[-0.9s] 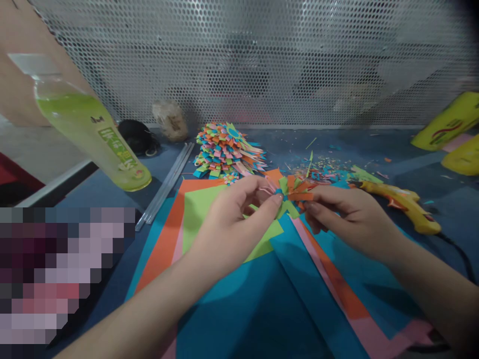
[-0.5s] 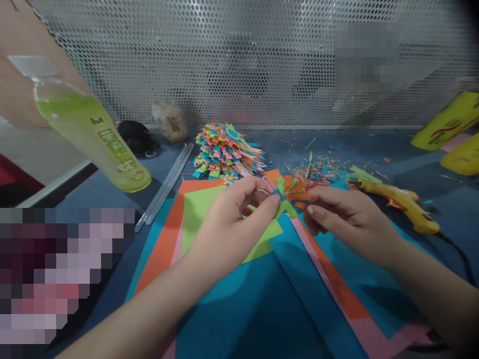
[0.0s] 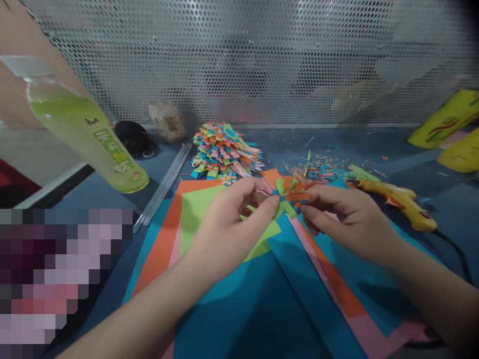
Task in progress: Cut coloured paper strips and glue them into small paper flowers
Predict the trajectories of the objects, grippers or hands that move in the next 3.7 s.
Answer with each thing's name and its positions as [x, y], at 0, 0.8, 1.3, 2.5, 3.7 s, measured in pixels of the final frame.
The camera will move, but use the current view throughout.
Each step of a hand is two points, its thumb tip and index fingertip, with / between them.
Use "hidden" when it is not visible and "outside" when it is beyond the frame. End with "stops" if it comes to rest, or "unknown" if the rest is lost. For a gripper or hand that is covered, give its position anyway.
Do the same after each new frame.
left hand: [280, 197]/[275, 205] [280, 200]/[278, 207] [281, 198]/[276, 206] [278, 195]/[274, 204] [254, 198]/[292, 181]
right hand: [303, 207]/[308, 223] [296, 210]/[300, 219] [298, 211]/[303, 218] [298, 211]/[298, 216] [304, 206]/[306, 209]

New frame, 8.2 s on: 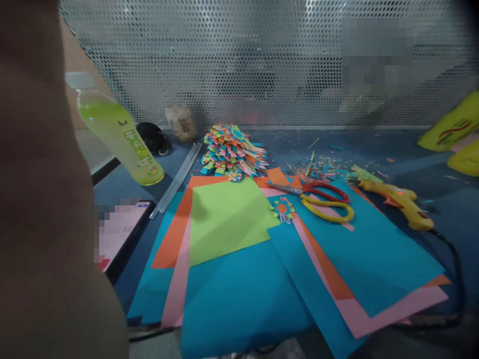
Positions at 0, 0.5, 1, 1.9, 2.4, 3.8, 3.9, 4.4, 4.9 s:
multicoloured paper flower: [282, 208] [282, 208] [282, 208] [276, 204] [280, 193] [281, 193] [281, 192] [260, 186] [269, 199]

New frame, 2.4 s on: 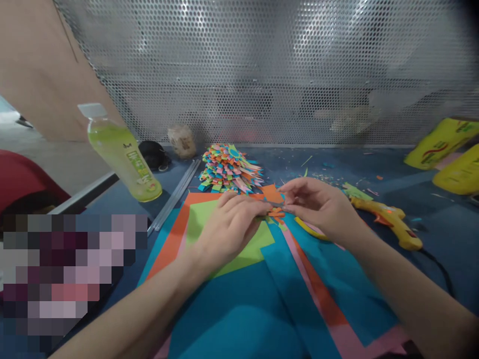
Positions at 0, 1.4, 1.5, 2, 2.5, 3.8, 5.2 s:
multicoloured paper flower: [276, 209] [277, 211] [277, 210] [256, 204] [266, 217] [262, 248] [263, 249]
left hand: [258, 221]/[269, 212] [254, 222]/[262, 213] [253, 218]/[256, 201] [255, 207]/[240, 188] [263, 217]/[250, 198] [265, 233]/[264, 229] [264, 185]/[282, 170]
right hand: [284, 208]/[279, 193] [286, 228]/[279, 224] [288, 224]/[282, 220] [286, 207]/[280, 200] [283, 211]/[284, 201] [358, 323]/[315, 316] [330, 312]/[289, 296]

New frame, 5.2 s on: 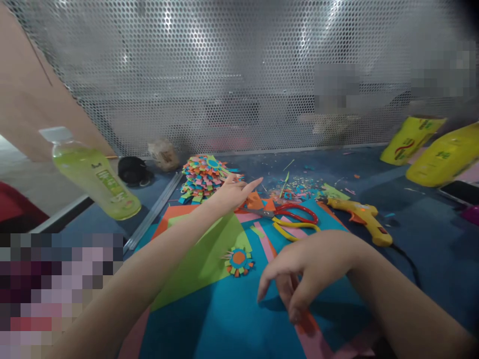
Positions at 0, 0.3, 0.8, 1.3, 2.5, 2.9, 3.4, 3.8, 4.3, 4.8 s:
red and yellow scissors: [278, 215] [278, 215] [278, 215] [278, 215] [278, 215] [278, 215] [279, 218] [274, 207] [266, 221] [266, 223]
small orange paper strip: hidden [244, 191] [239, 203] [228, 216] [244, 225] [237, 218] [233, 215] [217, 206] stops
left hand: [243, 194]/[259, 179] [246, 190]/[246, 163] [239, 195]/[226, 182] [228, 212]/[218, 197] [242, 223]/[239, 204] [235, 218]/[230, 204] [230, 216]/[220, 203] [215, 205]/[207, 197] [212, 204]/[199, 199] [215, 205]/[202, 200]
right hand: [292, 325]/[258, 311] [289, 323]/[258, 304] [261, 241]/[251, 227] [251, 249]/[250, 234] [245, 231]/[251, 240] [271, 215]/[273, 216] [288, 227]/[291, 220] [266, 214]/[278, 209] [252, 231]/[267, 230] [252, 236]/[269, 231]

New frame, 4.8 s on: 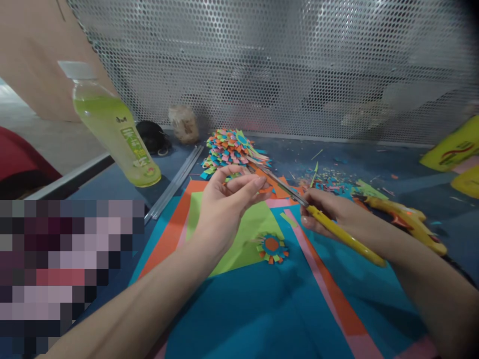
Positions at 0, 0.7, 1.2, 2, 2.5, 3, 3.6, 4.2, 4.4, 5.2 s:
red and yellow scissors: [311, 208] [311, 209] [311, 209] [313, 210] [312, 211] [312, 212] [316, 211] [321, 211] [322, 210] [315, 207]
small orange paper strip: [264, 177] [264, 180] [264, 180] [263, 178] [264, 180] [263, 180] [264, 180] [262, 179] [262, 180] [255, 174]
right hand: [295, 219]/[309, 217] [294, 221]/[307, 216] [297, 220]/[307, 217] [294, 222]/[304, 222] [293, 222]/[308, 223] [292, 224]/[306, 224] [292, 223]/[311, 224] [291, 222]/[310, 225] [289, 222]/[312, 223] [310, 215]/[315, 210]

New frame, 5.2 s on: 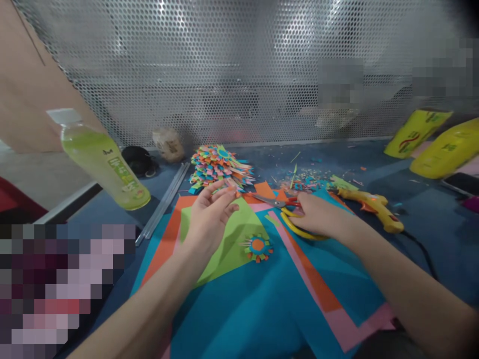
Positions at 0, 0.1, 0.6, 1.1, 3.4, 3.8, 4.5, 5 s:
yellow hot glue gun: [375, 204] [375, 204] [375, 204] [375, 204] [375, 204] [375, 204] [364, 199] [355, 194]
small orange paper strip: [234, 186] [233, 186] [229, 191] [230, 194] [220, 208] [236, 196] [240, 201] [233, 197]
left hand: [236, 190]/[224, 183] [235, 190]/[222, 184] [232, 191]/[217, 188] [231, 192]/[217, 190] [228, 217]/[178, 216] [239, 197]/[230, 196] [243, 199]/[235, 194] [236, 193]/[225, 191]
right hand: [291, 215]/[295, 210] [291, 210]/[294, 203] [257, 222]/[238, 211] [256, 211]/[248, 202] [260, 198]/[252, 196] [306, 171]/[297, 165] unknown

